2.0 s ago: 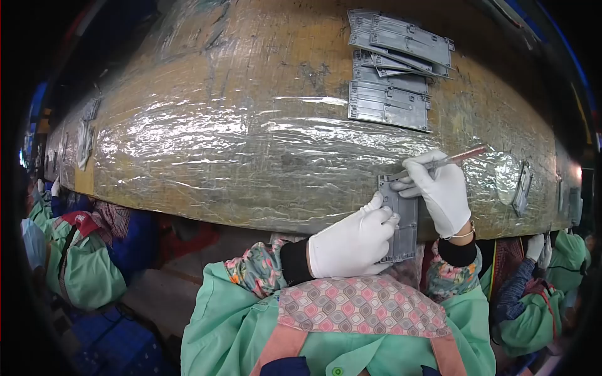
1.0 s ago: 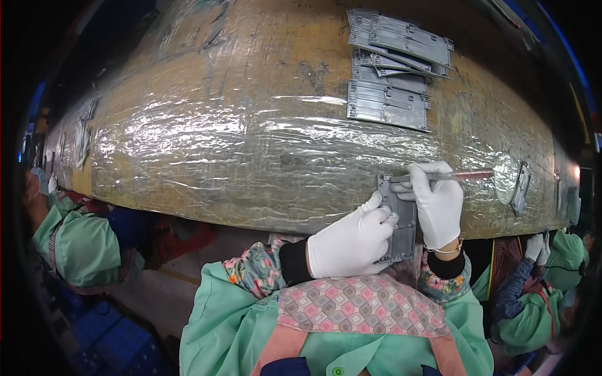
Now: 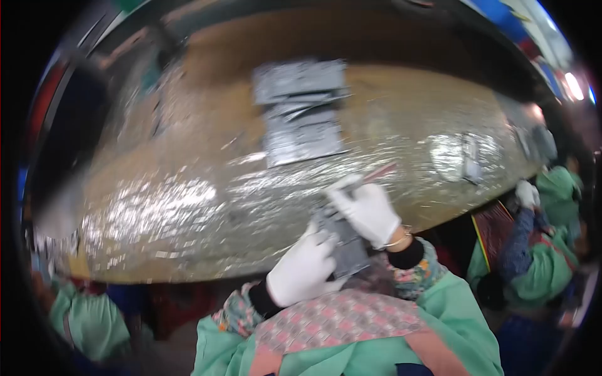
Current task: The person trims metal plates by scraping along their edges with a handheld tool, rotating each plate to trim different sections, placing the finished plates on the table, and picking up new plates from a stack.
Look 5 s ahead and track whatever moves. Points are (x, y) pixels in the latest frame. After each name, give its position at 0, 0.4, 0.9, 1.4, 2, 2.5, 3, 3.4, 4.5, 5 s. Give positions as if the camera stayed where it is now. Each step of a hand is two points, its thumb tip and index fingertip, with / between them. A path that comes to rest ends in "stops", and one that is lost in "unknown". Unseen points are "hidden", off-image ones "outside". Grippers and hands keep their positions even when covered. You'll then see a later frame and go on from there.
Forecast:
red-handled scraping tool: (359, 184) (414, 186) (344, 175) (329, 161) (333, 163) (405, 167) (448, 191) (435, 214) (368, 213) (370, 213)
gray metal plate: (340, 242) (326, 243) (324, 240) (321, 240) (321, 241) (271, 233) (148, 204) stops
gray metal plate: (471, 158) (471, 158) (471, 158) (471, 158) (471, 158) (471, 158) (458, 156) (337, 219) (327, 241) (329, 240)
left hand: (340, 280)/(328, 263) (324, 282)/(310, 273) (324, 282)/(313, 265) (323, 283)/(314, 263) (325, 283)/(311, 266) (273, 274)/(263, 266) (269, 243)/(268, 229) (334, 256)/(317, 229) (324, 263)/(307, 248) (323, 263)/(306, 248)
right hand: (328, 192)/(329, 196) (384, 183)/(379, 184) (316, 188)/(318, 191) (310, 181)/(314, 183) (310, 179)/(314, 183) (380, 162)/(365, 160) (443, 181)/(454, 164) (421, 203)/(407, 197) (337, 215)/(335, 208) (336, 216)/(334, 207)

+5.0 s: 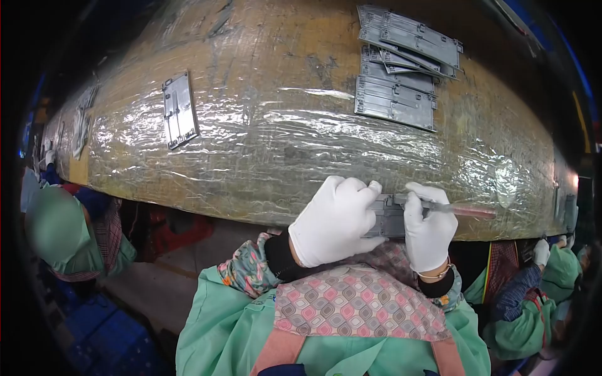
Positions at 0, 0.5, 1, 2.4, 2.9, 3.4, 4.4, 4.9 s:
red-handled scraping tool: (444, 208) (440, 210) (446, 217) (458, 225) (397, 259) (403, 255) (398, 252) (407, 255)
gray metal plate: (381, 216) (379, 216) (382, 216) (373, 207) (363, 195) stops
left hand: (372, 240)/(361, 218) (373, 242)/(359, 220) (372, 242)/(359, 221) (355, 230)/(346, 213) (351, 215)/(339, 210) (357, 225)/(339, 209) stops
right hand: (407, 196)/(410, 186) (402, 198)/(405, 188) (410, 200)/(413, 190) (422, 208)/(428, 202) (382, 243)/(378, 229) (384, 241)/(380, 224) (379, 233)/(374, 218) (396, 244)/(392, 230)

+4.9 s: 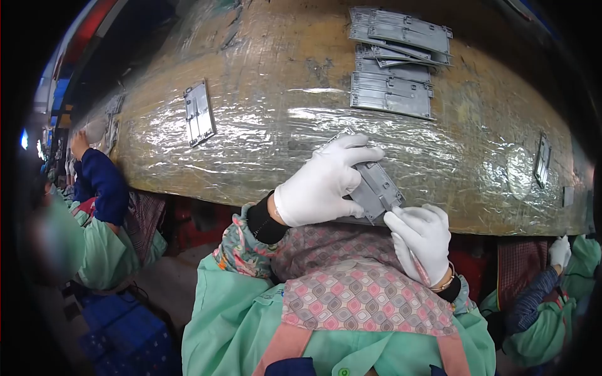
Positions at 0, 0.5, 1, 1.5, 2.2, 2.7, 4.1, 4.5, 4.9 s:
red-handled scraping tool: (405, 243) (399, 234) (423, 231) (423, 231) (430, 186) (437, 183) (405, 232) stops
gray metal plate: (362, 180) (361, 180) (366, 177) (367, 178) (359, 183) (359, 184) (352, 196) stops
left hand: (353, 209)/(338, 196) (354, 210)/(341, 195) (369, 213)/(353, 198) (373, 213)/(359, 196) (377, 222)/(364, 196) (374, 224)/(364, 197) (373, 227)/(357, 203) (374, 227)/(356, 203) (369, 226)/(352, 205)
right hand: (396, 232)/(388, 216) (389, 221)/(381, 204) (404, 212)/(405, 203) (404, 213)/(404, 205) (406, 179)/(404, 190) (412, 175)/(410, 187) (389, 226)/(389, 205) (389, 222)/(387, 205) (394, 224)/(390, 206)

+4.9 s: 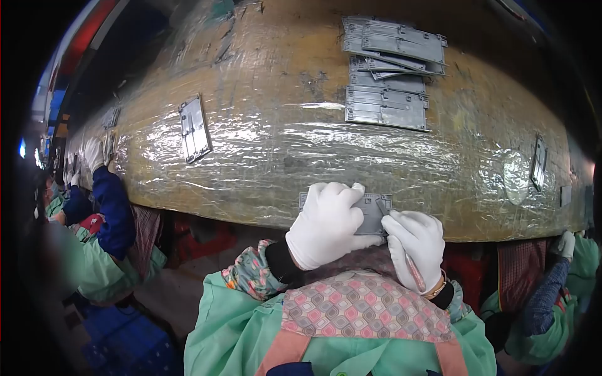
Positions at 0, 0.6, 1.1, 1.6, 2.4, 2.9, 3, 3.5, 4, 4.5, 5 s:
red-handled scraping tool: (402, 248) (407, 249) (408, 252) (405, 256) (400, 241) (401, 238) (404, 236) (435, 180) (429, 171) (435, 186) (432, 175)
gray metal plate: (346, 213) (347, 214) (347, 214) (347, 215) (385, 226) (389, 221) stops
left hand: (367, 240)/(349, 221) (366, 243)/(349, 220) (365, 248)/(347, 223) (368, 248)/(353, 219) (370, 278)/(355, 256) (364, 258)/(362, 244) stops
right hand: (391, 238)/(387, 221) (392, 238)/(388, 222) (392, 239)/(388, 226) (392, 246)/(388, 232) (387, 228)/(382, 212) (384, 226)/(382, 210) (384, 224)/(384, 208) (403, 171)/(406, 175) (402, 163)/(405, 170) (404, 172)/(407, 175) (403, 164)/(405, 170)

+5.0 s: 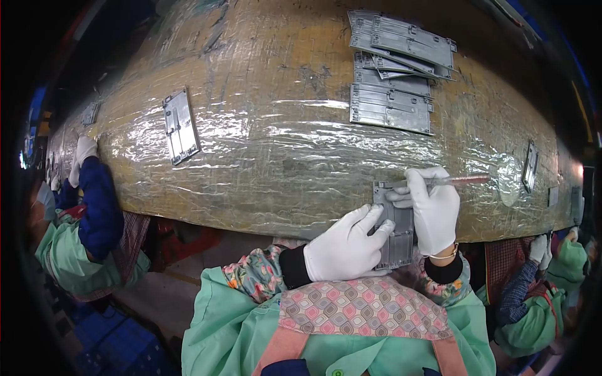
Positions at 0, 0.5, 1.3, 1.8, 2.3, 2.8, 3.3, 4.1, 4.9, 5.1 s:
red-handled scraping tool: (437, 181) (434, 166) (428, 156) (425, 152) (429, 160) (436, 168) (431, 171) (522, 204) (478, 226) (473, 235)
gray metal plate: (394, 225) (393, 224) (392, 225) (391, 225) (391, 226) (392, 226) (390, 225) (209, 117) stops
gray metal plate: (530, 166) (530, 166) (530, 166) (530, 166) (530, 166) (530, 166) (530, 166) (536, 172) (378, 210) (374, 212)
left hand: (367, 260)/(367, 245) (372, 265)/(361, 246) (372, 275)/(368, 246) (373, 275)/(369, 246) (374, 275)/(368, 246) (375, 272)/(371, 246) (375, 273)/(361, 247) (349, 216)/(348, 204) (368, 242)/(378, 197) (366, 242)/(370, 212)
right hand: (409, 169)/(410, 174) (403, 165)/(404, 170) (402, 161)/(401, 164) (399, 161)/(397, 165) (399, 167)/(398, 172) (404, 168)/(405, 173) (400, 175)/(399, 175) (529, 190)/(536, 181) (475, 216)/(457, 203) (451, 219)/(451, 213)

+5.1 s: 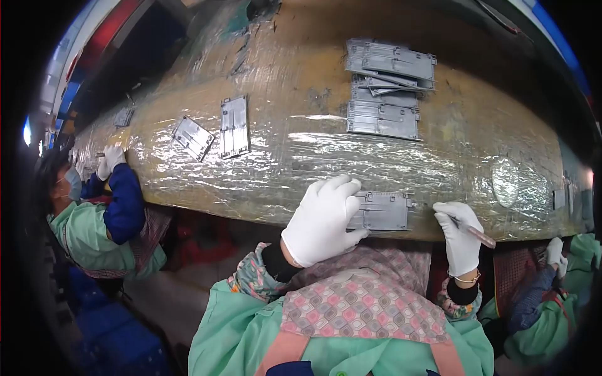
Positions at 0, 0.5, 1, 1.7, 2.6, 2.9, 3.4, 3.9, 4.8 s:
red-handled scraping tool: (463, 227) (423, 207) (418, 205) (419, 210) (423, 214) (427, 219) (400, 256) (401, 231) (392, 255)
gray metal plate: (370, 210) (361, 215) (359, 213) (358, 214) (364, 217) (352, 204) stops
left hand: (360, 232)/(361, 202) (367, 244)/(356, 222) (366, 244)/(358, 222) (366, 245)/(358, 221) (366, 248)/(350, 225) (340, 212)/(338, 209) (349, 233)/(339, 219) (354, 236)/(356, 208) (350, 232)/(349, 209)
right hand: (440, 212)/(439, 207) (391, 202)/(394, 198) (389, 198)/(391, 189) (386, 201)/(386, 193) (389, 215)/(389, 209) (394, 217)/(397, 210) (380, 244)/(373, 234) (374, 219)/(376, 209) (378, 244)/(370, 233)

